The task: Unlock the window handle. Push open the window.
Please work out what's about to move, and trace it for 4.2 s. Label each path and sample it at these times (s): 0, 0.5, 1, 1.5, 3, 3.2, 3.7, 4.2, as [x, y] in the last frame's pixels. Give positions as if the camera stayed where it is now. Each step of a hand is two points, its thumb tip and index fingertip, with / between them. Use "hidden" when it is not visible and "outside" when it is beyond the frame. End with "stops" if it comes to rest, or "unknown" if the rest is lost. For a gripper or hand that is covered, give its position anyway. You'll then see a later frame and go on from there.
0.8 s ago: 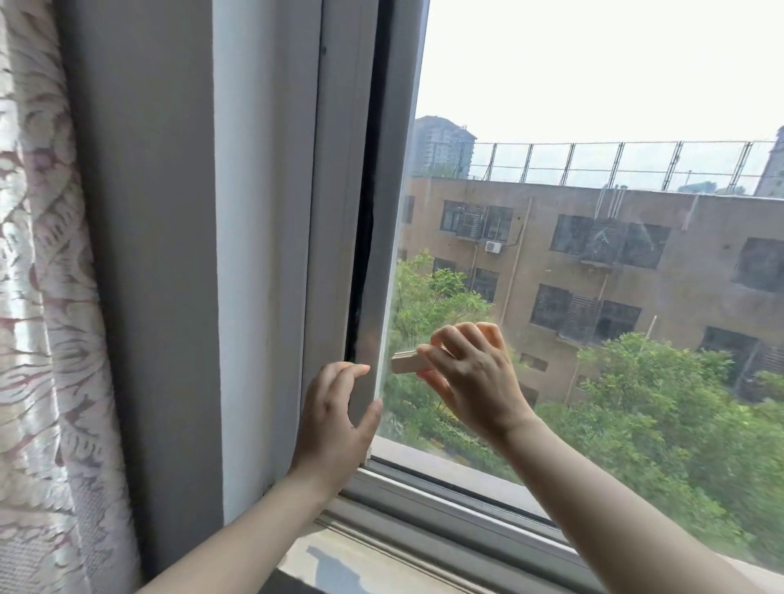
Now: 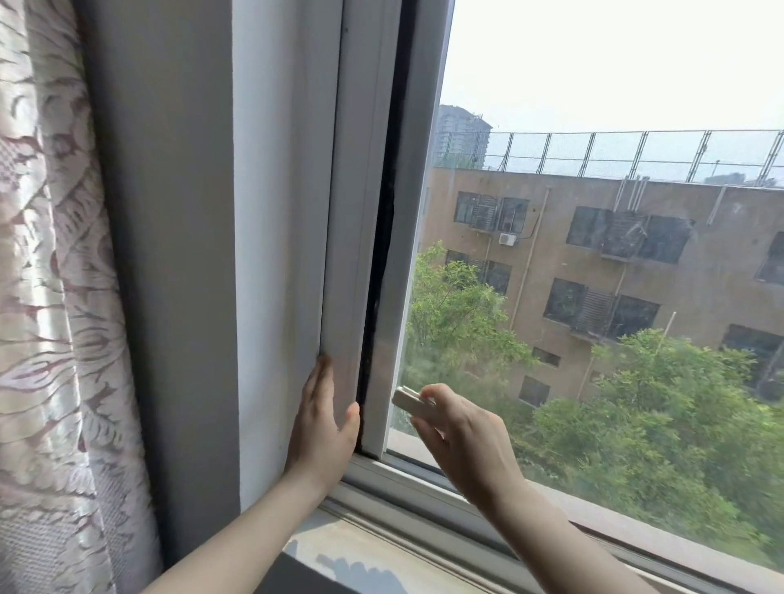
small white plastic handle piece: [418, 404] [392, 464] [376, 557] [376, 566] stops
white-framed sliding glass window: [582, 257] [582, 257] [582, 257] [582, 257] [695, 315] [759, 328] outside outside
left hand: [353, 398]/[327, 351] [306, 457]/[307, 416] [293, 512]/[302, 478] [388, 467]/[399, 429] [730, 437]/[690, 344] [773, 451]/[742, 363] [627, 459]/[608, 396] [457, 381]/[437, 326]
right hand: [414, 419]/[423, 403] [394, 480]/[402, 466] [369, 573]/[396, 577] [473, 495]/[480, 471] outside outside outside [539, 408]/[606, 358]

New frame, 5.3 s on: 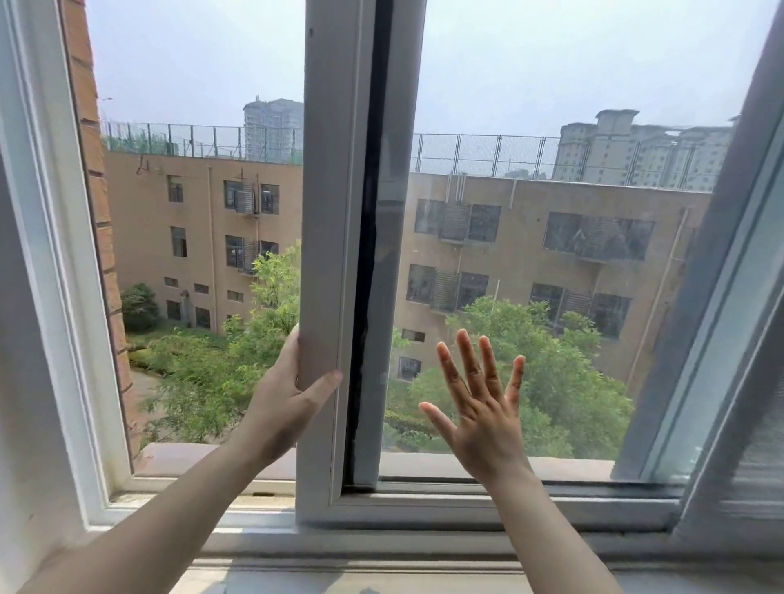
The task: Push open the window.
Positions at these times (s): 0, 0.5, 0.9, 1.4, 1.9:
white-framed sliding glass window: [545, 263] [608, 276] [638, 281] [680, 286] [718, 291]
left hand: [341, 372]/[319, 322] [452, 380]/[429, 323] [554, 381]/[514, 327] [628, 373]/[600, 338] [721, 394]/[674, 342]
right hand: [422, 402]/[443, 342] [526, 406]/[552, 350] [606, 406]/[635, 355] [743, 430]/[753, 402] outside

